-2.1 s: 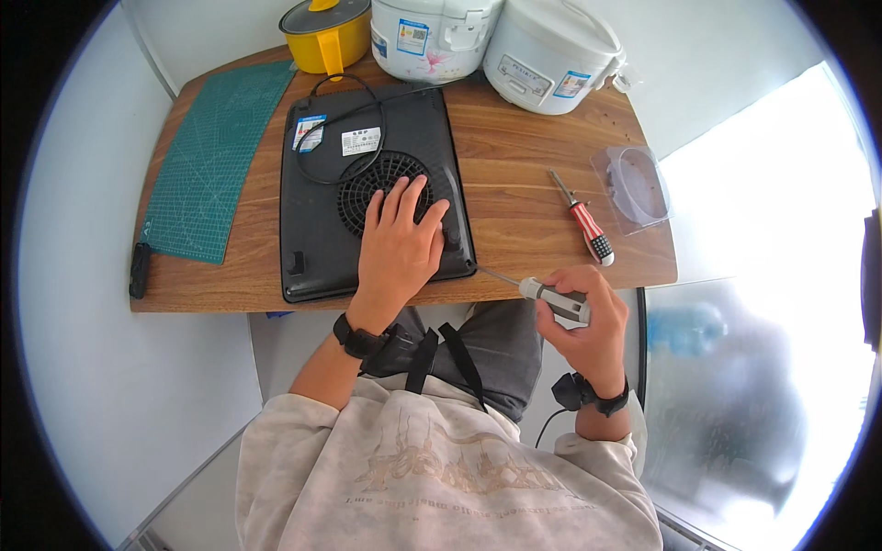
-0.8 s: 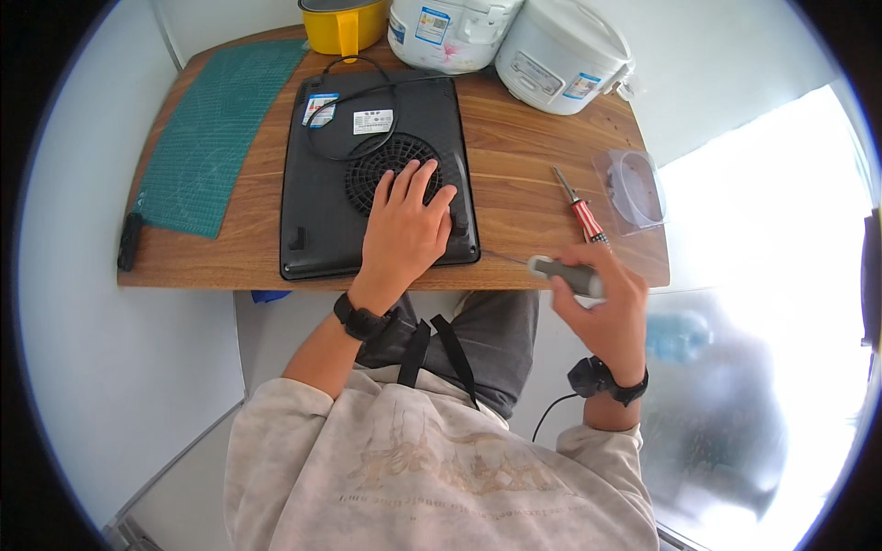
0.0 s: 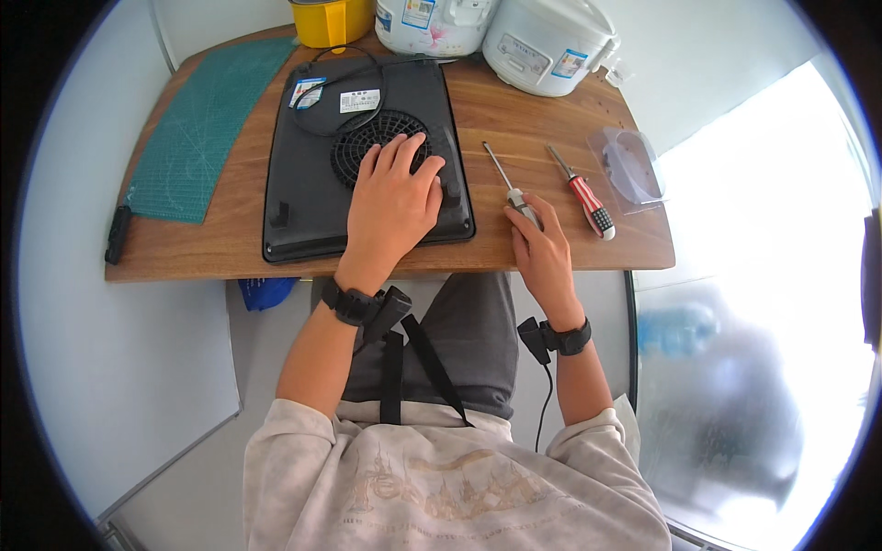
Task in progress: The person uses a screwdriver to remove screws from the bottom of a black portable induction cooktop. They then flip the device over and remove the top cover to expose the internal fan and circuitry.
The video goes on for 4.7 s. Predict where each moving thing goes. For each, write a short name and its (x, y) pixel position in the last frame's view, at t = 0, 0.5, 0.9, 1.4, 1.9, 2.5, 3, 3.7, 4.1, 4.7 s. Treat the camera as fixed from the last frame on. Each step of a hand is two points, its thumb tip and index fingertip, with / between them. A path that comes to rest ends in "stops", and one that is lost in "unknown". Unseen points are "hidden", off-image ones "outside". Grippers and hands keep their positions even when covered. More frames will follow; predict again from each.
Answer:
American flag pattern screwdriver: (584, 194) (584, 194) (584, 196) (589, 198) (561, 214) (535, 200) (518, 185) (510, 165) stops
right hand: (519, 231)/(510, 210) (572, 229)/(579, 201) (591, 234)/(610, 216) (617, 220)/(624, 209) (617, 215)/(605, 191) (556, 192)/(567, 166) (510, 187)/(527, 129) (522, 168)/(524, 116) (513, 172)/(531, 120) (500, 180)/(526, 127)

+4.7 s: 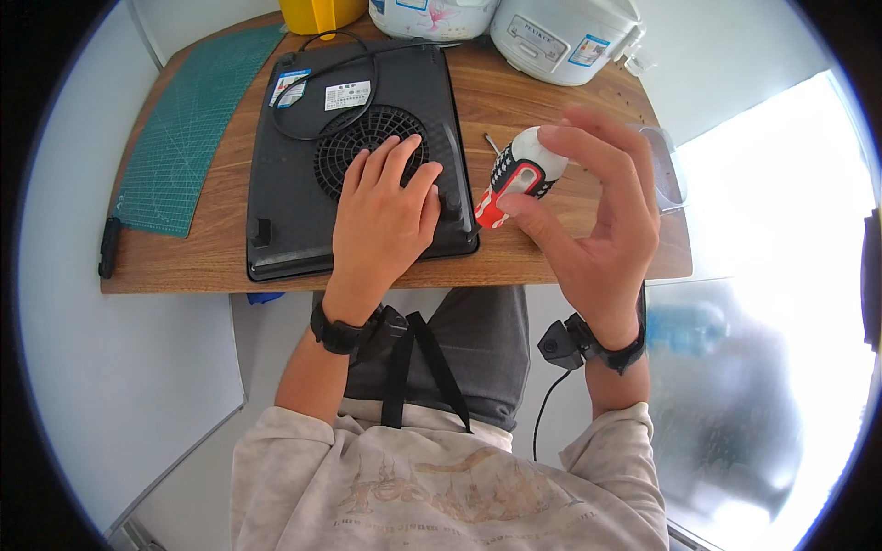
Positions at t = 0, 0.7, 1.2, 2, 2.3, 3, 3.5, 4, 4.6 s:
American flag pattern screwdriver: (513, 185) (510, 179) (517, 196) (516, 199) (513, 205) (523, 208) (534, 219) (535, 197) (519, 198)
right hand: (505, 196)/(539, 133) (507, 193)/(538, 131) (523, 205)/(563, 163) (530, 206)/(560, 159) (538, 208)/(556, 164) (556, 214)/(560, 172) (515, 239)/(542, 179) (508, 210)/(532, 150) (507, 223)/(526, 155)

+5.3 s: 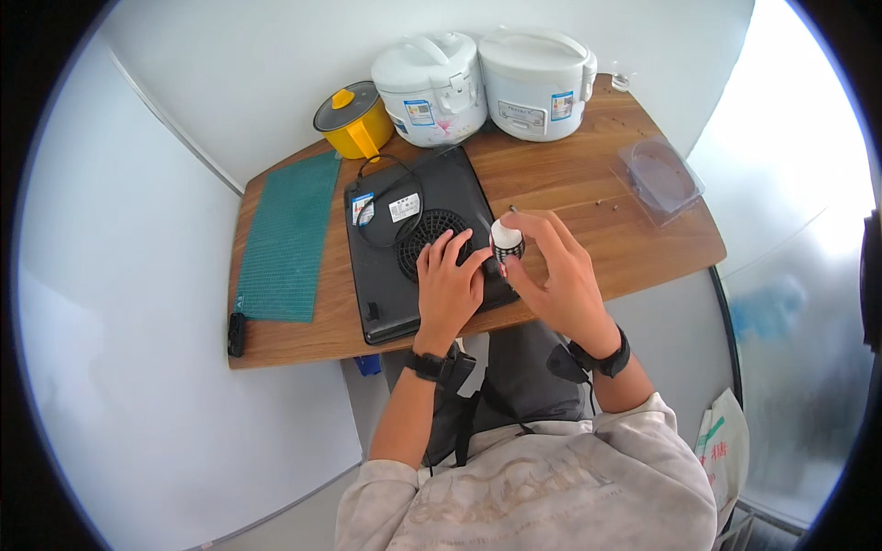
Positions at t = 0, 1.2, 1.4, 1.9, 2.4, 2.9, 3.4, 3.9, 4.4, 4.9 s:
American flag pattern screwdriver: (506, 247) (526, 254) (522, 254) (521, 265) (518, 269) (515, 273) (525, 276) (519, 275) (555, 253) (583, 250)
left hand: (476, 268)/(477, 255) (500, 272)/(487, 251) (500, 272)/(487, 253) (501, 272)/(489, 251) (501, 288)/(488, 265) (501, 286)/(488, 265) (501, 286)/(488, 266) (503, 287)/(489, 267) (503, 287)/(492, 266) (507, 292)/(501, 271)
right hand: (501, 266)/(503, 226) (525, 260)/(529, 219) (527, 257)/(527, 219) (526, 271)/(515, 237) (520, 281)/(517, 237) (513, 288)/(510, 238) (531, 286)/(524, 241) (536, 284)/(519, 239) (577, 250)/(581, 199) (609, 247)/(629, 204)

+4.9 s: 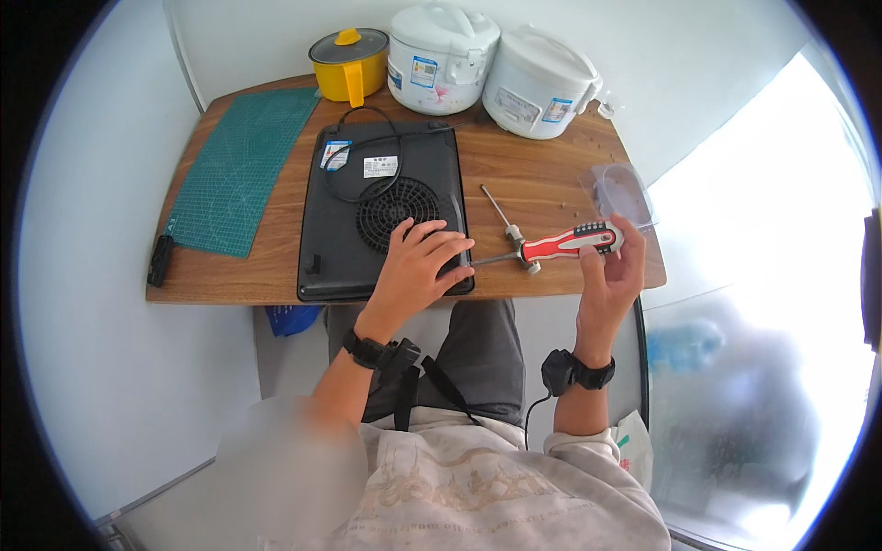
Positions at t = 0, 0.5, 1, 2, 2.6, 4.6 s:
American flag pattern screwdriver: (557, 245) (618, 262) (646, 294) (534, 302) (481, 329) (528, 257)
small metal screw: (467, 264) hidden hidden (532, 193) stops
left hand: (466, 271)/(464, 249) (501, 262)/(487, 262) (540, 216)/(528, 205) (316, 223)/(302, 207) (311, 245)/(319, 219) (442, 282)/(439, 247)
right hand: (583, 248)/(610, 215) (644, 271)/(671, 253) (663, 302)/(689, 288) (547, 295)/(554, 256) (476, 318)/(463, 277) (541, 232)/(554, 225)

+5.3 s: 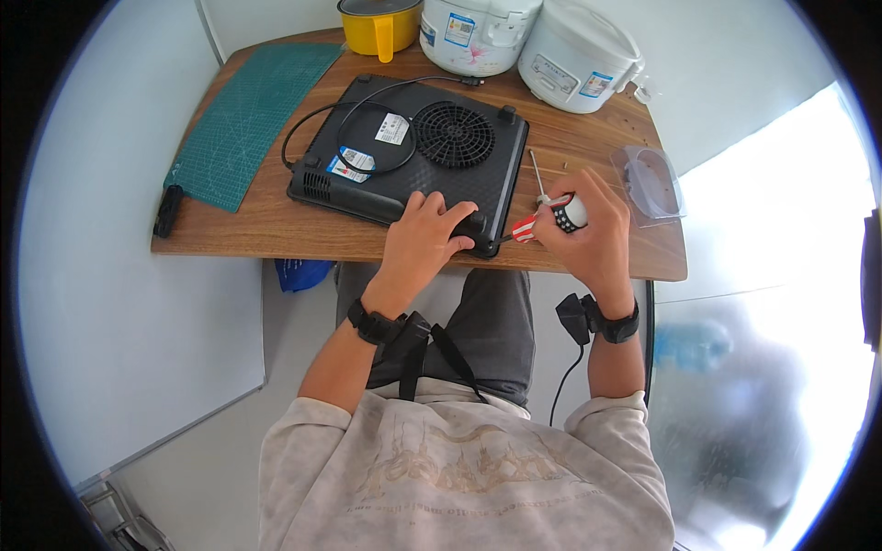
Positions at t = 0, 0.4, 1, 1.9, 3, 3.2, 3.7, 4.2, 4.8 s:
American flag pattern screwdriver: (542, 220) (542, 216) (532, 203) (535, 201) (531, 202) (523, 201) (532, 213) stops
left hand: (473, 245)/(474, 209) (473, 245)/(474, 209) (474, 245)/(475, 208) (473, 244)/(475, 207) (474, 244)/(476, 207) (474, 245)/(475, 207) (463, 206)/(463, 200) (455, 146)/(456, 131) (480, 158)/(459, 115)
right hand: (543, 208)/(558, 199) (537, 202)/(561, 175) (542, 205)/(548, 159) (539, 206)/(549, 163) (539, 206)/(561, 171) (524, 211)/(554, 174) (536, 218)/(561, 179) (538, 220)/(564, 182) (540, 206)/(563, 170)

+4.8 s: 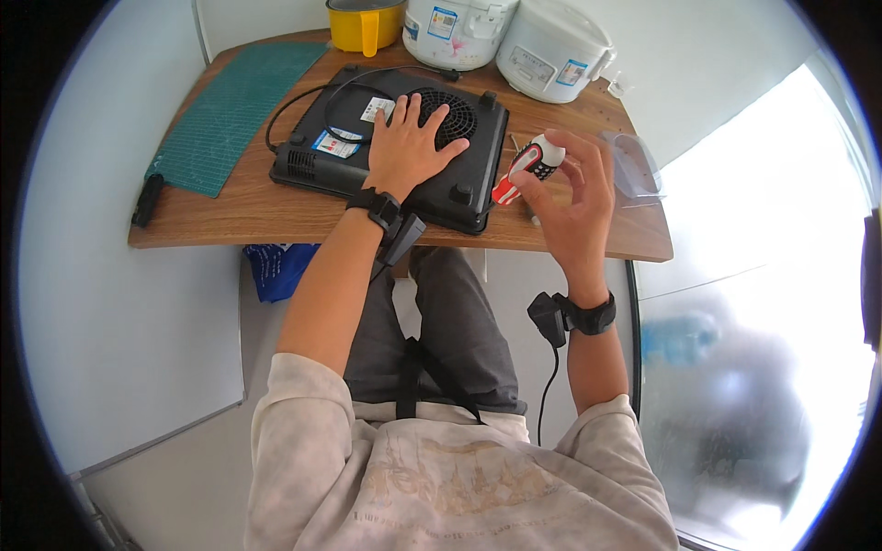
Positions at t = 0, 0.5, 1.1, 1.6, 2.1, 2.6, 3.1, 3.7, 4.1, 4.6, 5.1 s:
American flag pattern screwdriver: (521, 175) (519, 171) (525, 169) (524, 172) (523, 172) (522, 175) (527, 175) (585, 171) (609, 191) (610, 197) (597, 198)
small metal screw: hidden hidden hidden hidden hidden hidden hidden (499, 187) (553, 166) (561, 172) (571, 171)
right hand: (528, 171)/(549, 133) (516, 161)/(543, 131) (526, 166)/(551, 131) (539, 170)/(551, 132) (514, 177)/(537, 127) (527, 181)/(538, 130) (509, 181)/(537, 127) (594, 162)/(629, 143) (630, 189)/(646, 199) (620, 202)/(641, 204) (594, 210)/(611, 202)

